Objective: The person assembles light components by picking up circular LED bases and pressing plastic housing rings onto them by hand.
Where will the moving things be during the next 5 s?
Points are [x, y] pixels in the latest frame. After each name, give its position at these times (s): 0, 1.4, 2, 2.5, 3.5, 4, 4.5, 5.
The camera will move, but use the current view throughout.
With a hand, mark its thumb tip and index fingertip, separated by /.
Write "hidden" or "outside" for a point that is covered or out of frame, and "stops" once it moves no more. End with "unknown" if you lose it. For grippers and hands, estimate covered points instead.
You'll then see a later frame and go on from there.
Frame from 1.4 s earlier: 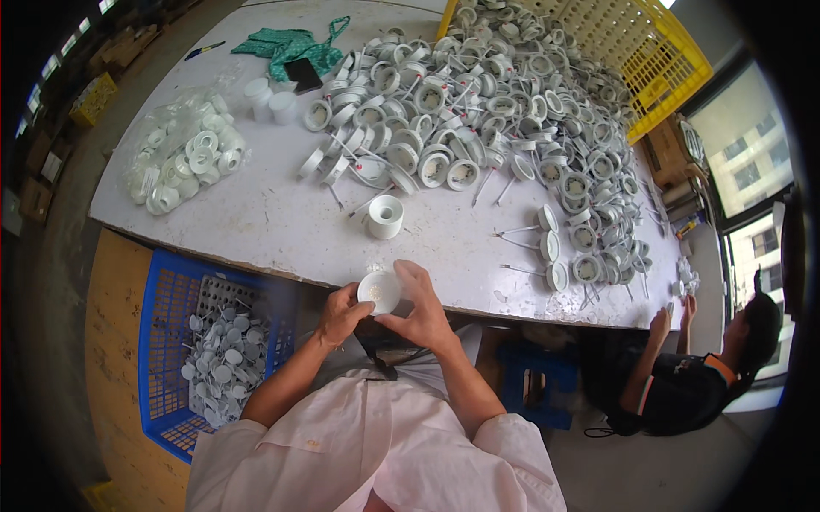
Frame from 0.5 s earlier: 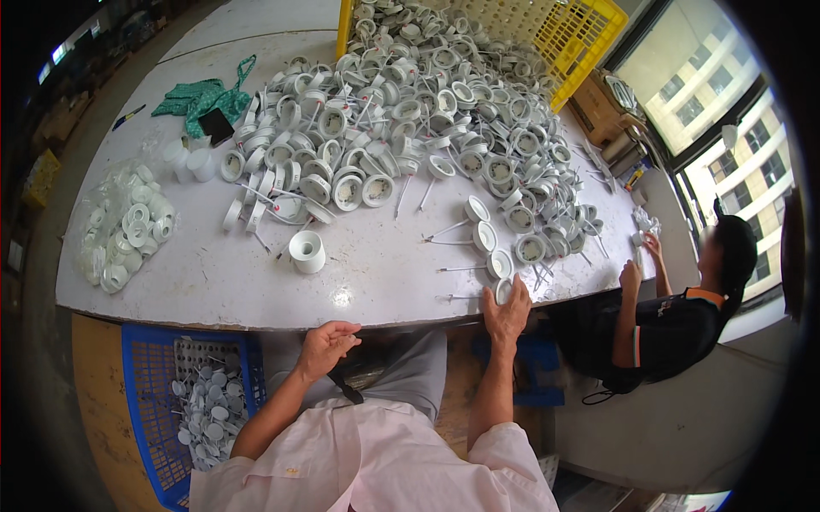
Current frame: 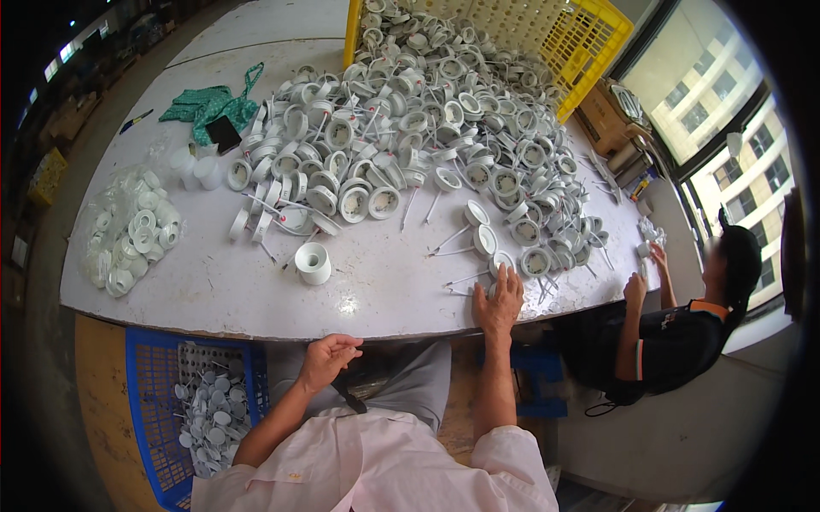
round white LED base with wire: hidden [502, 155] [333, 317] [277, 334] [272, 338] [296, 341] [307, 327] [305, 324]
white plastic housing ring: [311, 259] [311, 259] [311, 259] [311, 259] [330, 273] [353, 302] [350, 309] [321, 322]
left hand: [351, 350]/[356, 343] [345, 356]/[350, 349] [364, 337]/[349, 307] [302, 341]/[308, 328] [304, 339]/[307, 327] [319, 331]/[320, 319] [326, 324]/[321, 315] [305, 321]/[317, 320]
right hand: [480, 289]/[504, 265] [512, 155]/[509, 160] [369, 285]/[368, 285] [328, 278]/[332, 253] [333, 290]/[340, 260] [356, 321]/[360, 290] [354, 329]/[357, 296] [323, 343]/[320, 302]

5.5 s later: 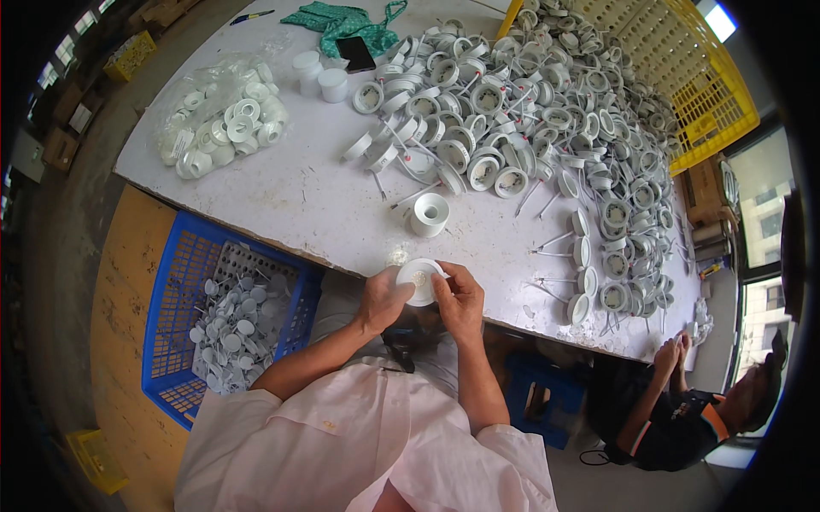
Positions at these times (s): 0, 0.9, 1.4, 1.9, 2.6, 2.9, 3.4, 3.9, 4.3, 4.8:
round white LED base with wire: [420, 282] [449, 289] [558, 223] [569, 211] [575, 212] [578, 213] stops
white plastic housing ring: [420, 282] [449, 289] [558, 223] [569, 211] hidden hidden hidden hidden hidden hidden
round white LED base with wire: [568, 183] [568, 183] [568, 183] [568, 183] [568, 183] [573, 182] [476, 238] [431, 261] [403, 260] [400, 269]
left hand: [407, 287]/[412, 277] [439, 292]/[439, 292] [438, 295]/[442, 288] [434, 294]/[439, 291] [432, 296]/[438, 293] [433, 296]/[439, 293] [468, 268]/[469, 237] [426, 286]/[427, 266] [399, 278]/[402, 265] [397, 285]/[399, 276]
right hand: [435, 281]/[436, 267] [433, 310]/[455, 267] [544, 235]/[562, 208] [559, 221]/[571, 201] [561, 197]/[564, 194] [569, 197]/[570, 192] [481, 268]/[478, 258] [436, 261]/[441, 252] [436, 240]/[448, 222] [428, 223]/[448, 193]

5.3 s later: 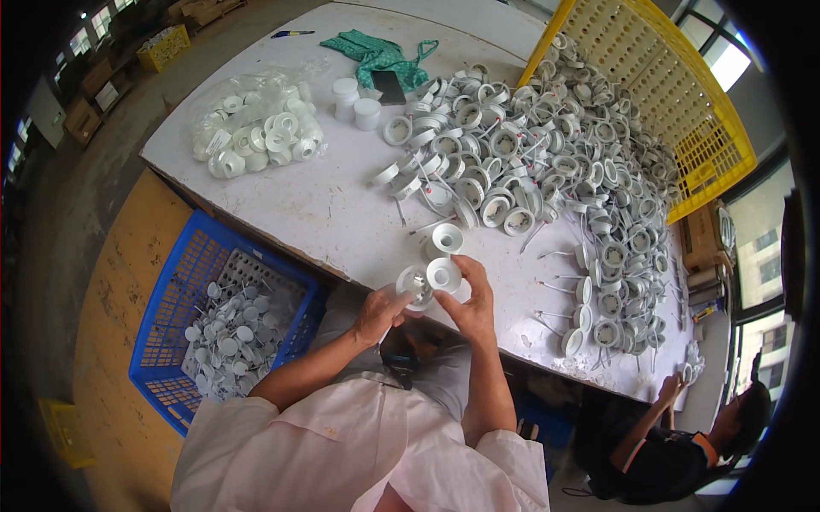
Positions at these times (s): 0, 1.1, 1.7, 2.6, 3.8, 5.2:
round white LED base with wire: [414, 287] [420, 303] [425, 306] [568, 241] stops
white plastic housing ring: [443, 275] [420, 303] [425, 306] [569, 241] hidden hidden
round white LED base with wire: hidden hidden hidden hidden [591, 216] [420, 276]
left hand: [406, 295]/[414, 293] [409, 310]/[415, 303] [414, 313]/[417, 310] [416, 316]/[420, 311] [409, 313]/[413, 315] [423, 300]/[421, 277]
right hand: [437, 296]/[455, 260] [430, 300]/[432, 289] [427, 321]/[444, 282] [555, 251]/[571, 230] [575, 222]/[577, 223] [417, 323]/[415, 315]

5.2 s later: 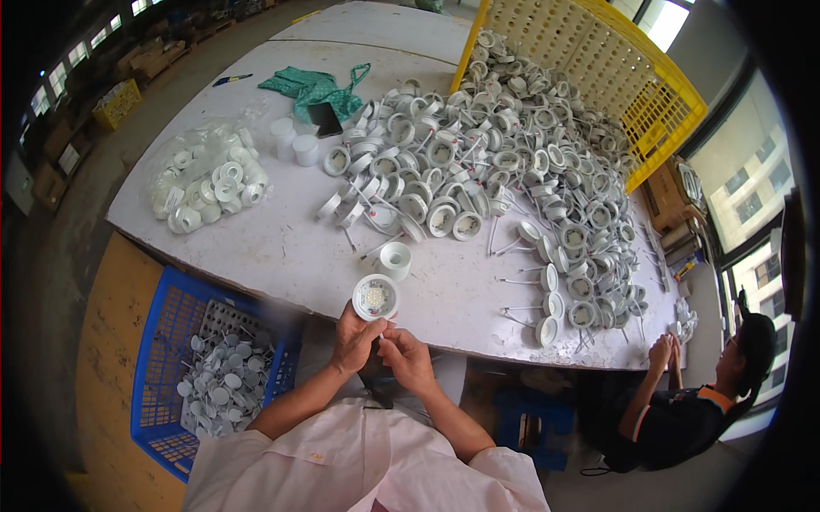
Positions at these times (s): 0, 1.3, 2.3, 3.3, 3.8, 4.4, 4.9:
round white LED base with wire: [375, 297] [362, 308] [365, 324] [376, 328] [380, 331] [386, 332] [387, 333]
white plastic housing ring: [395, 256] [393, 299] [401, 317] [376, 328] [380, 331] [385, 333] [387, 334]
left hand: [381, 320]/[376, 298] [365, 328]/[367, 312] [373, 328]/[371, 318] [369, 335]/[371, 327] [375, 337]/[374, 328] stops
right hand: [383, 342]/[380, 335] [391, 316]/[401, 283] [395, 335]/[408, 299] [387, 324]/[386, 313] [392, 327]/[389, 317] stops

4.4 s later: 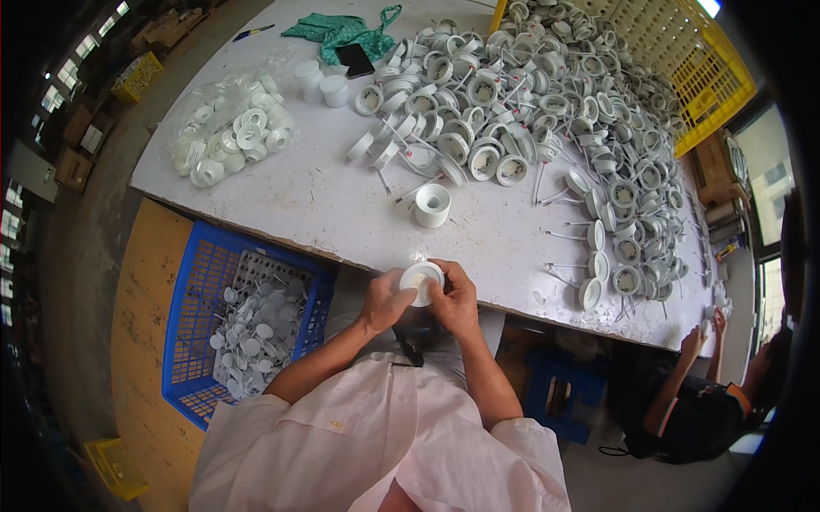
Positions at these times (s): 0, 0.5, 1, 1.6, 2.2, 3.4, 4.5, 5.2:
round white LED base with wire: [422, 283] [423, 284] [437, 282] [576, 213] hidden [572, 211] stops
white plastic housing ring: [422, 283] [423, 284] [437, 282] [577, 213] hidden hidden hidden hidden
round white LED base with wire: hidden hidden hidden hidden hidden [428, 228] [420, 248] [411, 253]
left hand: [411, 290]/[413, 279] [413, 290]/[415, 277] [427, 288]/[428, 283] [420, 298]/[423, 291] [417, 302]/[421, 297] [429, 246]/[449, 243] [417, 266]/[419, 250] [410, 273]/[410, 261]
right hand: [432, 281]/[432, 265] [432, 281]/[432, 265] [430, 305]/[444, 258] [565, 218]/[581, 198] [531, 180]/[545, 180] [434, 269]/[442, 268] [433, 258]/[445, 252] [420, 250]/[427, 242]

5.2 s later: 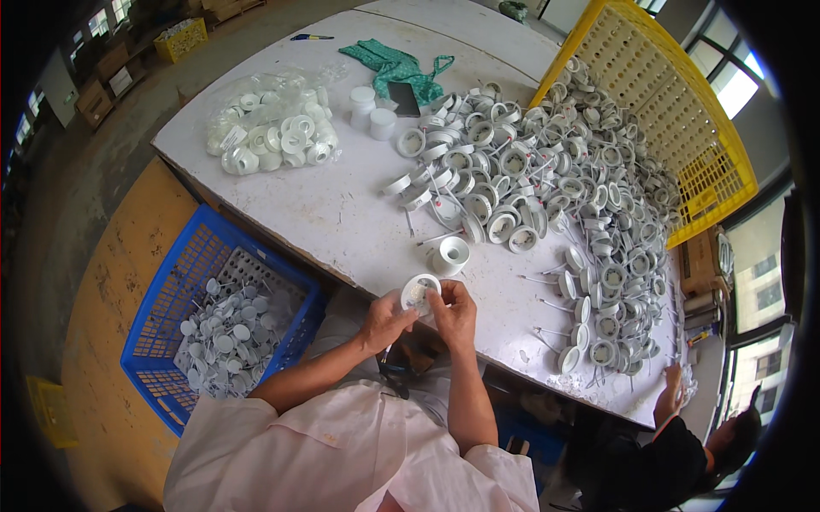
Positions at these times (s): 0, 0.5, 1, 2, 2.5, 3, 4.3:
round white LED base with wire: [420, 294] [406, 296] [411, 295] [418, 311] [418, 313] [425, 320] [423, 324]
white plastic housing ring: [454, 251] [453, 251] [461, 268] [421, 311] [421, 313] [429, 320] [429, 324]
right hand: [429, 293]/[437, 287] [442, 263]/[470, 238] [452, 284]/[473, 258] [430, 309]/[432, 301] [431, 313]/[434, 302] [436, 320]/[441, 311] [434, 322]/[439, 316]

